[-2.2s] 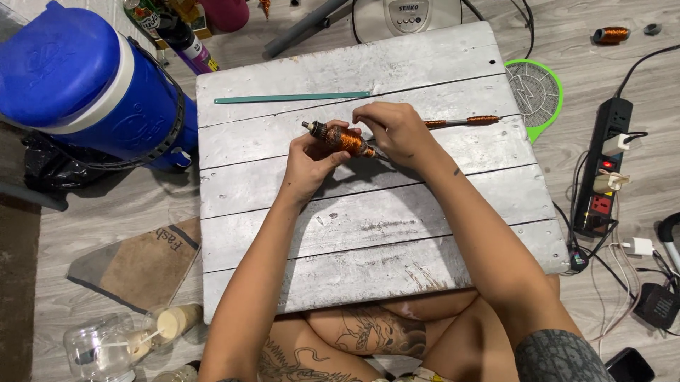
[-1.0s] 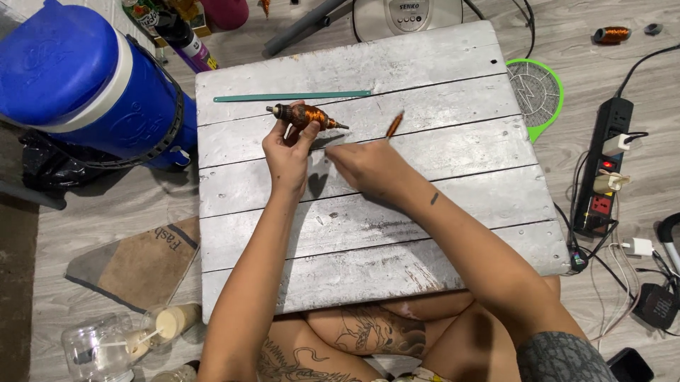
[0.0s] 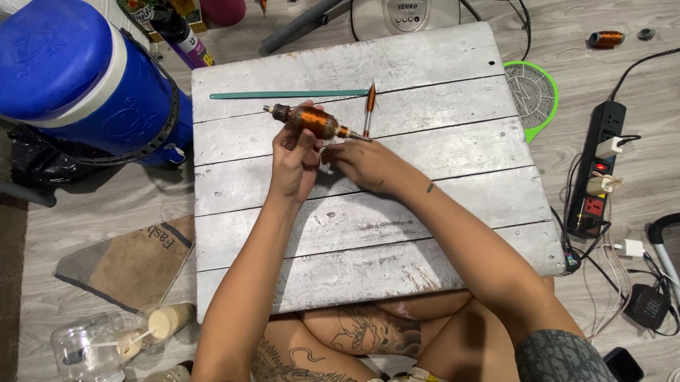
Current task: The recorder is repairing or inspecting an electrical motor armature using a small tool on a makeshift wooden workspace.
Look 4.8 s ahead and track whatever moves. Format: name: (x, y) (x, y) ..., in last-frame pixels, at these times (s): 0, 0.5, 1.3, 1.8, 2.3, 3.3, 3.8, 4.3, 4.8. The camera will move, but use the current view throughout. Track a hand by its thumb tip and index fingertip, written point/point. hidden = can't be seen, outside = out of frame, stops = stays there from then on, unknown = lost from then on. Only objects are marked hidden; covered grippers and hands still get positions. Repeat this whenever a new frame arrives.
copper-wound motor armature: (316, 121) (315, 122) (338, 139) (298, 121) (225, 107) (247, 112) (318, 120) (316, 121) (354, 143)
thin rod wrapped with copper wire: (368, 121) (409, 142) (409, 121) (405, 118) (390, 121) (401, 137) (395, 141) (406, 134) (420, 107)
left hand: (309, 131)/(313, 104) (327, 130)/(322, 116) (339, 154)/(343, 127) (287, 130)/(295, 105) (213, 115)/(215, 95) (241, 117)/(248, 104) (322, 127)/(317, 110) (325, 127)/(318, 108) (359, 160)/(358, 141)
right hand: (338, 165)/(326, 155) (357, 153)/(350, 146) (358, 135)/(344, 125) (350, 138)/(350, 129) (361, 130)/(355, 115) (370, 140)/(346, 126) (326, 156)/(322, 160) (346, 144)/(341, 138) (370, 118)/(365, 116)

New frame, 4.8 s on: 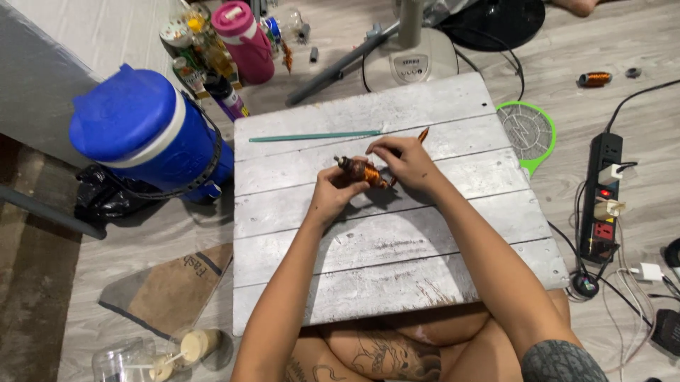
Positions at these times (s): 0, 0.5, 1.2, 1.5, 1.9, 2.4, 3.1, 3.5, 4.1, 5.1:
copper-wound motor armature: (363, 172) (346, 165) (338, 159) (351, 170) (360, 182) (354, 182) (302, 147) (315, 150) (339, 154) (306, 153)
thin rod wrapped with copper wire: (420, 140) (409, 155) (390, 158) (389, 149) (387, 151) (385, 157) (509, 209) (509, 209) (509, 209) (379, 173)
left hand: (368, 186)/(367, 170) (347, 176)/(348, 154) (348, 168)/(343, 150) (358, 183)/(357, 163) (361, 195)/(362, 177) (351, 190)/(356, 172) (289, 150)/(294, 146) unknown
right hand: (376, 150)/(371, 149) (370, 178)/(355, 172) (361, 182)/(358, 174) (376, 164)/(370, 159) (379, 170)/(371, 166) (370, 178)/(367, 174) outside outside outside (374, 177)/(369, 171)

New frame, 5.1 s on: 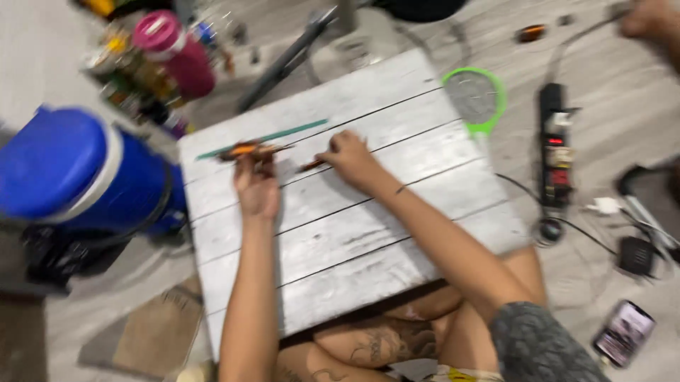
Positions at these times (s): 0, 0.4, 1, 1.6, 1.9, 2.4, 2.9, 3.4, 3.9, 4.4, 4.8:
copper-wound motor armature: (248, 152) (226, 142) (246, 138) (268, 134) (279, 134) (299, 130) (312, 150) (287, 133) (308, 139) (302, 138) (293, 133)
thin rod wrapped with copper wire: (325, 159) (368, 150) (427, 141) (400, 131) (400, 131) (400, 131) (400, 131) (390, 137) (357, 112) (348, 130) (335, 142)
left hand: (241, 157)/(246, 144) (223, 150)/(235, 139) (191, 176)/(198, 165) (269, 138)/(263, 126) (283, 135)/(274, 123) (304, 134)/(297, 123) (318, 161)/(315, 148) (289, 137)/(281, 123) (313, 144)/(308, 130) (301, 146)/(302, 126) (298, 136)/(292, 126)
right hand: (326, 162)/(319, 157) (352, 158)/(348, 149) (410, 144)/(407, 138) (314, 155)/(311, 133) (312, 149)/(301, 151) (321, 169)/(315, 164) (332, 127)/(324, 122) (305, 176)/(310, 173) (331, 124)/(324, 123) (330, 167)/(326, 168) (315, 175)/(315, 172)

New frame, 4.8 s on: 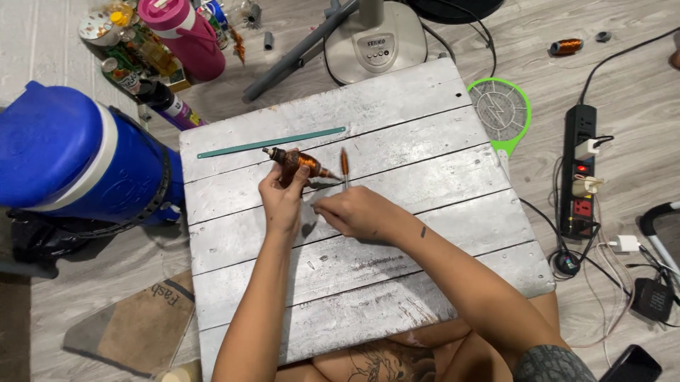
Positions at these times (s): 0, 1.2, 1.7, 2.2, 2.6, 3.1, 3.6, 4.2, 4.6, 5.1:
copper-wound motor armature: (301, 163) (313, 164) (298, 152) (283, 140) (271, 130) (256, 126) (253, 126) (212, 132) (181, 143) (201, 142)
thin rod wrapped with copper wire: (345, 178) hidden hidden (330, 157) (317, 152) (321, 136) (353, 134) (369, 135) (388, 139) (415, 137)
right hand: (321, 216)/(321, 212) (330, 204)/(333, 202) (442, 279)/(435, 265) (476, 310)/(474, 290) (321, 174)/(329, 153) (333, 167)/(320, 144) (345, 157)/(341, 148) (356, 140)/(354, 136) (384, 142)/(378, 136) (396, 197)/(401, 165)

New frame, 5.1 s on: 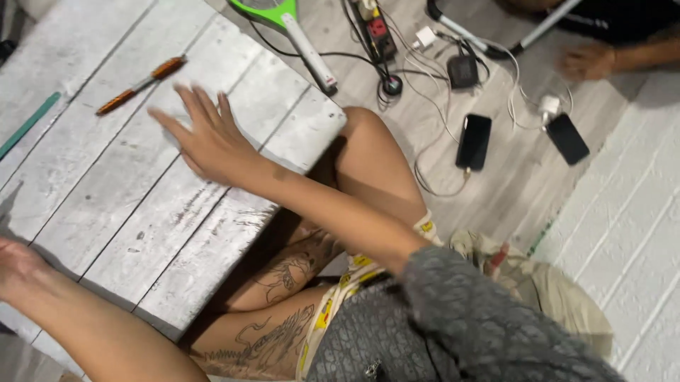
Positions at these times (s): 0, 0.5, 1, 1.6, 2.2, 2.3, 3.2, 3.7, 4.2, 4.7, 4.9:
black smartphone with photo lock screen: (473, 142) (473, 142) (481, 133) (479, 123) (476, 117) (475, 117) (471, 99) (402, 28) (323, 10) (314, 11) (320, 9)
pale phone charging cable: (418, 168) (419, 160) (434, 166) (437, 162) (438, 160) (438, 160) (424, 118) stops
right hand: (190, 150)/(151, 119) (466, 165)/(484, 167) (478, 154)/(481, 160) (475, 149)/(481, 158) (474, 146)/(481, 146) (473, 147)/(481, 147) (450, 125)/(493, 106) (389, 73)/(431, 25) (323, 62)/outside (315, 61)/outside (315, 59)/outside

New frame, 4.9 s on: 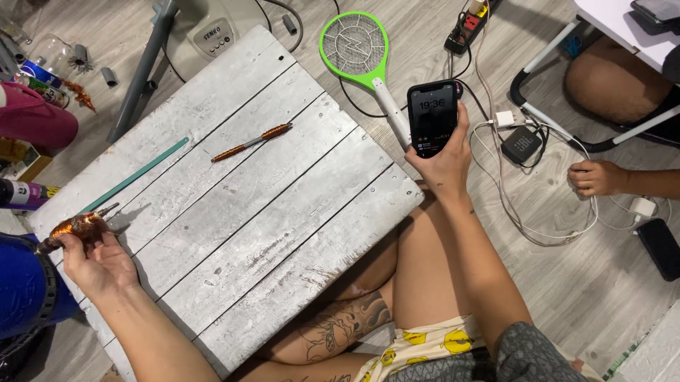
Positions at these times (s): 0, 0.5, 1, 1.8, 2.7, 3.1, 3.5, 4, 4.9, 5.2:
copper-wound motor armature: (79, 229) (73, 229) (73, 238) (100, 223) (109, 206) (138, 202) (143, 212) (110, 211) (152, 204) (146, 210)
thin rod wrapped with copper wire: (252, 142) (252, 142) (252, 142) (252, 142) (252, 142) (252, 142) (252, 142) (236, 125) (202, 128) (204, 127)
black smartphone with photo lock screen: (433, 118) (443, 114) (454, 181) (441, 198) stops
left hand: (57, 238)/(72, 226) (56, 236)/(69, 226) (56, 245)/(67, 232) (93, 232)/(94, 213) (120, 203)/(109, 197) (148, 204)/(135, 189) (153, 224)/(145, 197) (120, 217)/(101, 198) (162, 213)/(149, 194) (162, 220)/(145, 197)
right hand: (411, 147)/(460, 100) (422, 147)/(472, 100) (449, 200)/(473, 171) (199, 222)/(191, 201) (145, 238)/(138, 231) (140, 196)/(126, 194) (147, 175)/(149, 178) (173, 216)/(181, 208) (150, 185)/(143, 183) (156, 179)/(151, 179)

